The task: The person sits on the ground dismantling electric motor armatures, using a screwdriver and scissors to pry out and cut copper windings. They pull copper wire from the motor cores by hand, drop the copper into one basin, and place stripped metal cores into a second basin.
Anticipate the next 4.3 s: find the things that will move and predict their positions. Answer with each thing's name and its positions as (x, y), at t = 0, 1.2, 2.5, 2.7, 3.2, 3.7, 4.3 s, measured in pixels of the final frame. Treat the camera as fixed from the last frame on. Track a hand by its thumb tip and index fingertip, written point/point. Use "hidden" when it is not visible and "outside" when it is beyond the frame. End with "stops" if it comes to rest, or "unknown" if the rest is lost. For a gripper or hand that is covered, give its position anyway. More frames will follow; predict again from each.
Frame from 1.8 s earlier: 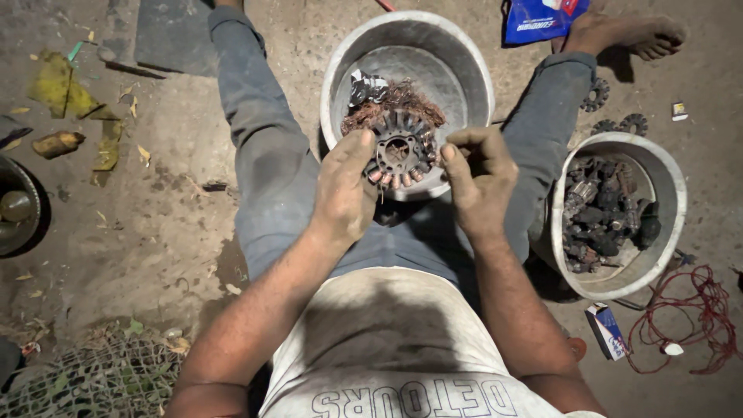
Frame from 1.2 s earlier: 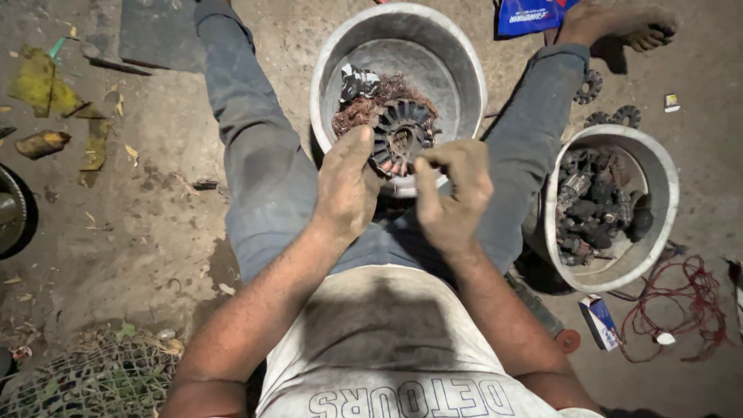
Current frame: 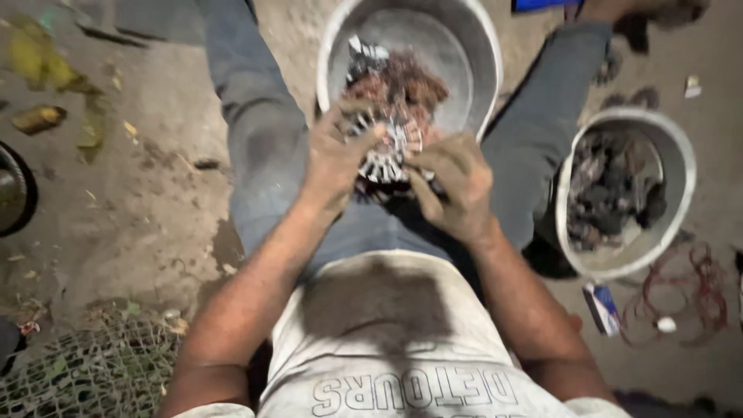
round motor stator with copper windings: (383, 147) (382, 148) (381, 147) (362, 129) (363, 135) (369, 134) (347, 115)
left hand: (382, 134)/(372, 111) (366, 146)/(362, 101) (375, 116)/(366, 103) (358, 102)/(344, 91) (351, 97)/(348, 92) (373, 104)/(356, 95) (344, 81)/(326, 70)
right hand: (413, 170)/(417, 160) (431, 168)/(431, 168) (421, 159)/(426, 168) (439, 167)/(445, 174) (443, 147)/(448, 148) (420, 152)/(413, 136) (435, 156)/(431, 150)

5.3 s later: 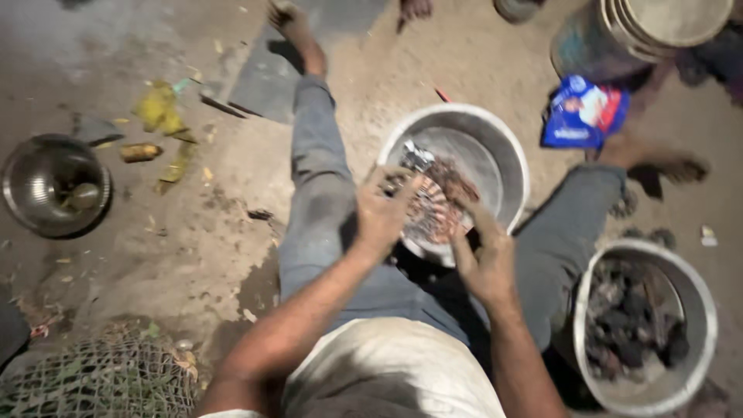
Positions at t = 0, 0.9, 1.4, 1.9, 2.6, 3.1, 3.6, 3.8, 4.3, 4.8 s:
round motor stator with copper windings: (418, 207) (414, 191) (407, 187) (411, 192) (422, 204) (407, 189) (420, 197) (404, 183) (395, 181) (395, 188)
left hand: (418, 178)/(411, 174) (426, 170)/(414, 160) (409, 158)/(398, 150) (409, 169)/(399, 166) (427, 178)/(416, 171) (416, 172)/(399, 159) (422, 170)/(412, 165) (406, 163)/(392, 158) (401, 162)/(386, 151) (402, 169)/(385, 157)
right hand: (454, 231)/(462, 206) (462, 227)/(461, 219) (477, 237)/(474, 227) (475, 237)/(485, 203) (477, 233)/(478, 229) (510, 225)/(511, 222) (454, 225)/(455, 205) (456, 226)/(453, 219) (503, 226)/(497, 220) (495, 221)/(512, 190)

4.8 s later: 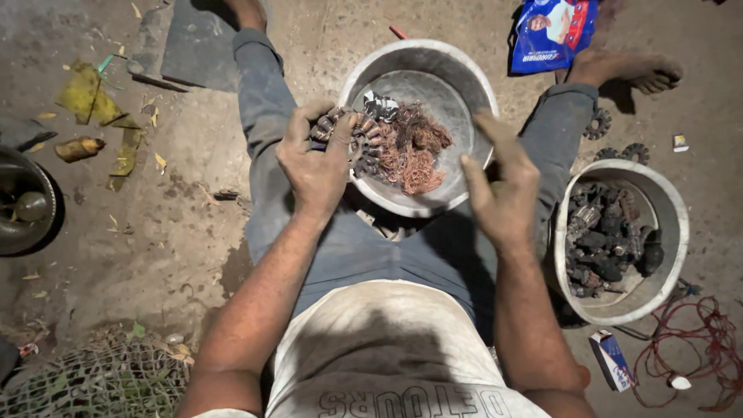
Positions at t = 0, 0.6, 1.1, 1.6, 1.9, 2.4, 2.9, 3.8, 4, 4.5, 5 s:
round motor stator with copper windings: (347, 140) (363, 135) (369, 131) (365, 133) (339, 119) (350, 145) (369, 159) (347, 142) (362, 149) (368, 150) (369, 148)
left hand: (350, 118)/(330, 108) (360, 103)/(346, 99) (360, 99)/(350, 98) (364, 107)/(351, 104) (325, 85)/(320, 85) (354, 118)/(336, 113) (371, 130)/(358, 122) (351, 117)/(329, 109) (363, 122)/(351, 118) (362, 117)/(357, 117) (365, 115)/(351, 112)
right hand: (459, 160)/(473, 123) (413, 167)/(413, 162) (418, 169)/(421, 165) (448, 163)/(447, 163) (449, 162)/(449, 160) (448, 153)/(461, 127) (415, 167)/(413, 164) (425, 173)/(422, 168) (439, 148)/(434, 145) (406, 162)/(400, 152) (404, 168)/(405, 159)

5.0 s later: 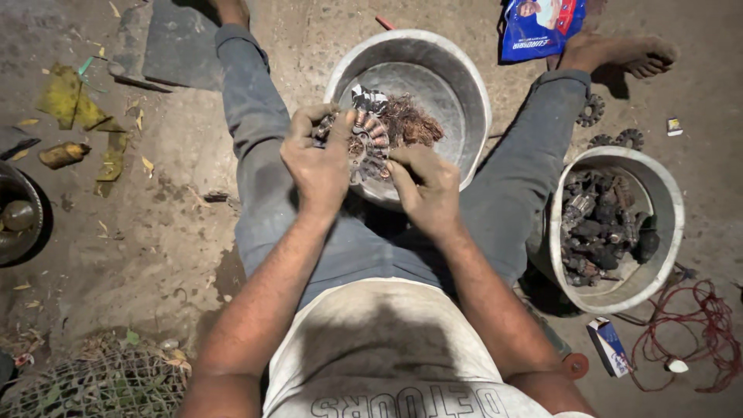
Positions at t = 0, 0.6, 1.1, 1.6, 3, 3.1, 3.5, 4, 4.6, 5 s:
round motor stator with copper windings: (354, 144) (357, 139) (348, 135) (357, 140) (378, 139) (381, 144) (378, 158) (367, 152) (365, 139) (357, 142)
left hand: (348, 109)/(335, 107) (354, 106)/(344, 103) (354, 108)/(334, 104) (349, 104)/(344, 109) (395, 124)/(371, 109) (400, 126)/(371, 109) (396, 143)/(374, 127) (378, 127)/(364, 121) (369, 116)/(359, 109) (370, 124)/(346, 115)
right hand: (392, 163)/(392, 154) (416, 154)/(412, 150) (410, 169)/(408, 145) (400, 153)/(402, 145) (437, 163)/(437, 158) (437, 168)/(438, 164) (448, 159)/(447, 154) (418, 162)/(416, 142) (435, 146)/(429, 147) (413, 159)/(413, 138)

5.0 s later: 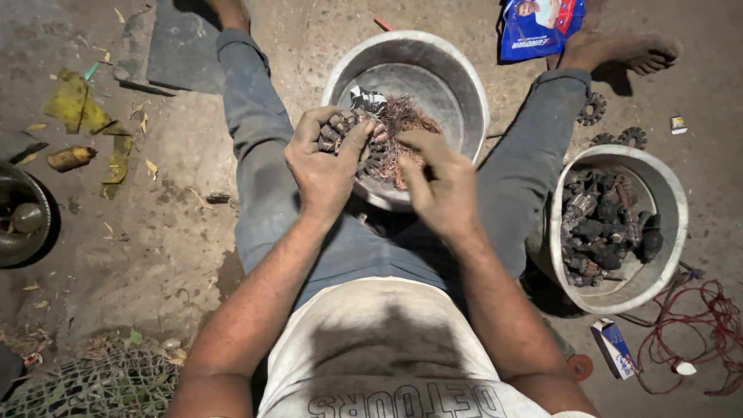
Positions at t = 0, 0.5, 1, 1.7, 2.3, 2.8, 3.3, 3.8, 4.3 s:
left hand: (366, 124)/(342, 115) (380, 124)/(354, 114) (354, 111)/(345, 112) (376, 128)/(357, 119) (342, 107)/(345, 109) (346, 111)/(335, 110) (353, 115)/(345, 112) (364, 118)/(355, 117) (382, 129)/(358, 114)
right hand: (408, 158)/(408, 137) (404, 160)/(406, 150) (420, 158)/(418, 154) (415, 139)/(418, 129) (400, 161)/(399, 156) (400, 152)/(398, 141) (423, 137)/(420, 129) (396, 145)/(387, 132) (403, 151)/(399, 148)

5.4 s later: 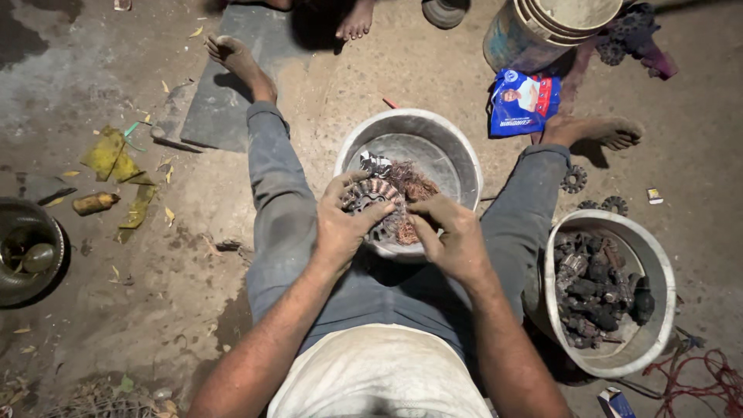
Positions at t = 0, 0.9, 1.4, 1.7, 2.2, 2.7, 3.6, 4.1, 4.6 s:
round motor stator with copper windings: (373, 209) (365, 204) (365, 204) (369, 206) (366, 205) (364, 204) stops
left hand: (391, 207)/(372, 181) (377, 200)/(359, 176) (382, 196)/(355, 181) (379, 198)/(364, 181) (373, 194)/(359, 183) (368, 192)/(357, 180) (363, 189)/(347, 182) (370, 193)/(360, 182) (369, 195)/(352, 180)
right hand: (414, 220)/(413, 210) (418, 208)/(416, 205) (411, 214)/(410, 208) (421, 201)/(417, 199) (404, 205)/(402, 196) (418, 201)/(415, 201) (415, 206)/(407, 179) (413, 195)/(417, 194) (434, 199)/(436, 199)

